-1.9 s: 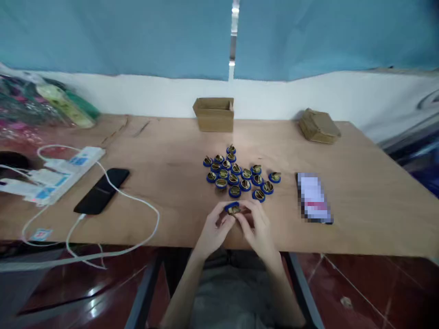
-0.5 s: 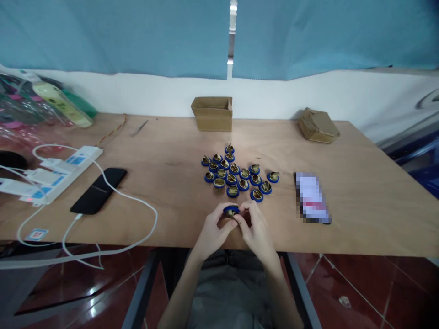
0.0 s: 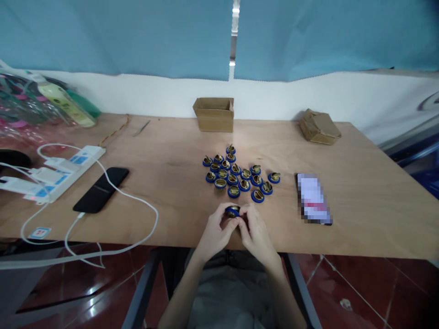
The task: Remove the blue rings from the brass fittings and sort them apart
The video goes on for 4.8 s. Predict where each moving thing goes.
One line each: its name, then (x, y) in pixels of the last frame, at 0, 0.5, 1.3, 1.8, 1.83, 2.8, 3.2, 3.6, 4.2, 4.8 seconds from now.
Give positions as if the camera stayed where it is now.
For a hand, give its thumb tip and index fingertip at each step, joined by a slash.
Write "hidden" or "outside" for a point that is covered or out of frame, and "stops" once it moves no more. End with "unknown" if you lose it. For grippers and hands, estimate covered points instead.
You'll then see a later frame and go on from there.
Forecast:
brass fitting: (233, 213) (234, 210) (242, 212) (239, 212) (239, 212) (232, 214) (236, 215) (238, 215) (195, 197) (181, 197)
blue ring: (233, 210) (232, 211) (231, 217) (199, 199) stops
left hand: (238, 218)/(238, 209) (232, 212)/(229, 207) (228, 209)/(227, 211) (198, 196)/(198, 194) (198, 196)/(198, 194) (233, 215)/(234, 207) (236, 215)/(241, 209) (235, 215)/(240, 209) (201, 199)/(193, 188) (205, 197)/(207, 189)
right hand: (241, 217)/(239, 220) (243, 211)/(239, 205) (246, 210)/(248, 217) (236, 214)/(245, 218) (236, 215)/(245, 218) (234, 220)/(233, 220) (238, 219)/(243, 228) (238, 219)/(245, 229) (241, 209)/(241, 222) (249, 212)/(245, 217)

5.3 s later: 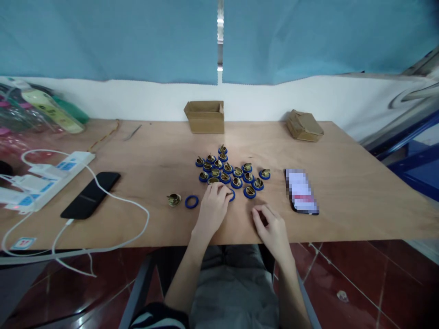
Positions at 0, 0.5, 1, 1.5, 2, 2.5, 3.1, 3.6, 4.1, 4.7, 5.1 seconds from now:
brass fitting: (229, 193) (225, 200) (228, 205) (230, 207) (229, 213) (226, 213) (225, 207) (228, 208) stops
blue ring: (230, 195) (225, 197) (226, 201) (228, 204) (228, 209) (227, 210) (225, 210) (225, 216) (222, 212) (195, 194) (189, 190)
left hand: (230, 194)/(231, 196) (223, 203)/(220, 202) (228, 209)/(226, 201) (235, 214)/(228, 206) (240, 226)/(228, 209) (237, 225)/(227, 209) (232, 218)/(223, 203) (226, 211)/(220, 211) (226, 209)/(225, 208) (190, 193)/(192, 189) (184, 185)/(185, 188)
right hand: (254, 210)/(252, 215) (228, 207)/(230, 196) (233, 208)/(233, 199) (238, 208)/(235, 202) (236, 213)/(237, 209) (234, 214)/(234, 213) (232, 215)/(230, 217) (234, 210)/(232, 201) (229, 211)/(233, 219) (231, 210)/(240, 218) (230, 210)/(239, 220)

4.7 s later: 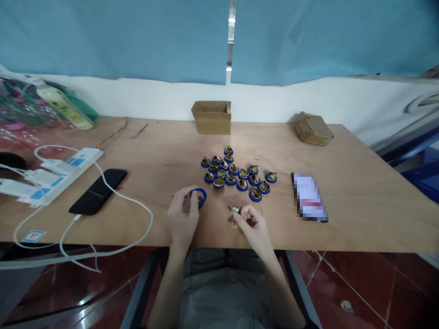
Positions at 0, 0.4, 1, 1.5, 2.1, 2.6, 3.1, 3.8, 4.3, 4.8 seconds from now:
brass fitting: (234, 212) (234, 213) (234, 214) (238, 216) (232, 215) (234, 219) (173, 200) (164, 199) (167, 200) (166, 203)
brass fitting: (256, 194) (256, 194) (256, 194) (256, 194) (256, 194) (256, 194) (256, 194) (254, 195) (251, 194) (231, 211)
blue ring: (256, 196) (256, 196) (256, 196) (256, 196) (256, 196) (256, 196) (256, 196) (254, 197) (250, 195) (229, 209)
left hand: (195, 193)/(196, 189) (188, 185)/(189, 187) (192, 192)/(195, 190) (233, 210)/(241, 207) (230, 211)/(235, 209) (231, 213)/(236, 212) (180, 200)/(175, 192) (170, 194)/(167, 189) (172, 198)/(169, 190) (228, 215)/(224, 199)
right hand: (235, 213)/(244, 221) (234, 213)/(243, 223) (234, 214)/(243, 223) (232, 221)/(241, 225) (231, 220)/(233, 229) (235, 220)/(241, 234) (252, 215)/(250, 219) (257, 196)/(260, 194) (255, 195)/(252, 196) (240, 218)/(234, 209)

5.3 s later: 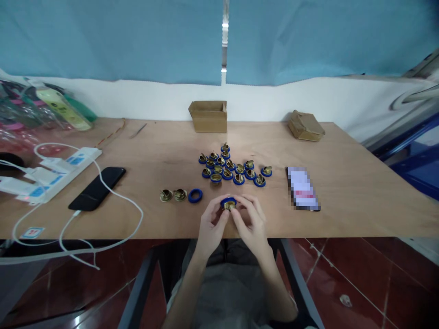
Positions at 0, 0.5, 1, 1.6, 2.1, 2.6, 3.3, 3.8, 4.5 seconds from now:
blue ring: (228, 202) (228, 204) (227, 206) (230, 209) (226, 209) (225, 210) (196, 193) stops
left hand: (228, 209)/(228, 197) (236, 218)/(231, 201) (236, 218)/(233, 203) (237, 223)/(236, 205) (232, 216)/(229, 201) (224, 209)/(223, 203) (192, 189)/(190, 190) (208, 199)/(211, 194) (230, 209)/(236, 203)
right hand: (235, 209)/(234, 197) (237, 208)/(234, 202) (238, 211)/(234, 206) (239, 212)/(238, 209) (235, 213)/(231, 212) (238, 208)/(235, 206) (241, 205)/(243, 213) (237, 206)/(244, 215) (231, 219)/(233, 223)

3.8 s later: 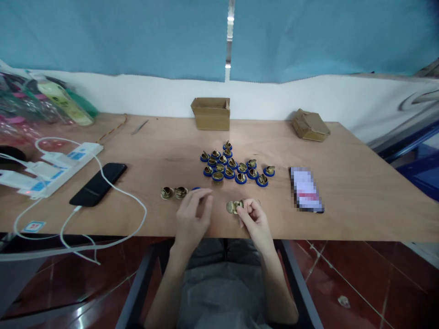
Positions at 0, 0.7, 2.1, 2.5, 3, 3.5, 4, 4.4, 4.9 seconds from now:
brass fitting: (235, 207) (233, 211) (170, 192) (162, 176) (164, 179) (167, 182) stops
brass fitting: (217, 175) (217, 175) (217, 175) (217, 175) (217, 175) (217, 175) (236, 203) (232, 207) (230, 207)
blue ring: (217, 178) (217, 178) (217, 178) (217, 178) (217, 178) (218, 178) (235, 199) (231, 202) (228, 203)
left hand: (209, 198)/(212, 193) (232, 208)/(238, 203) (178, 193)/(177, 187) (175, 174)/(171, 174) (179, 172)/(176, 174) (217, 181)/(218, 181) (232, 202)/(230, 201) (233, 213)/(233, 202) (233, 210)/(233, 203)
right hand: (238, 206)/(245, 215) (232, 218)/(234, 222) (254, 204)/(251, 201) (252, 204)/(249, 204) (252, 204)/(249, 204) (252, 204)/(250, 204) (244, 209)/(243, 197) (239, 209)/(237, 202) (238, 210)/(235, 205)

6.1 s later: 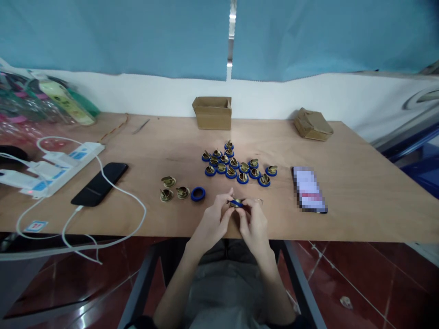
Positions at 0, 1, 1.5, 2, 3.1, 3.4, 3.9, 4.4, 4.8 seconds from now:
blue ring: (236, 204) (237, 202) (237, 205) (233, 210) (197, 190) stops
left hand: (232, 208)/(233, 199) (231, 205)/(229, 202) (231, 207)/(229, 206) (231, 206)/(231, 204) (221, 198)/(222, 192) (232, 201)/(236, 195) (242, 217)/(239, 196) (232, 209)/(239, 201) (235, 213)/(239, 204)
right hand: (241, 207)/(239, 203) (242, 207)/(242, 201) (241, 207)/(243, 205) (243, 204)/(245, 204) (242, 207)/(245, 204) (237, 213)/(235, 204) (242, 207)/(241, 205) (241, 206)/(234, 203) (242, 207)/(240, 214)

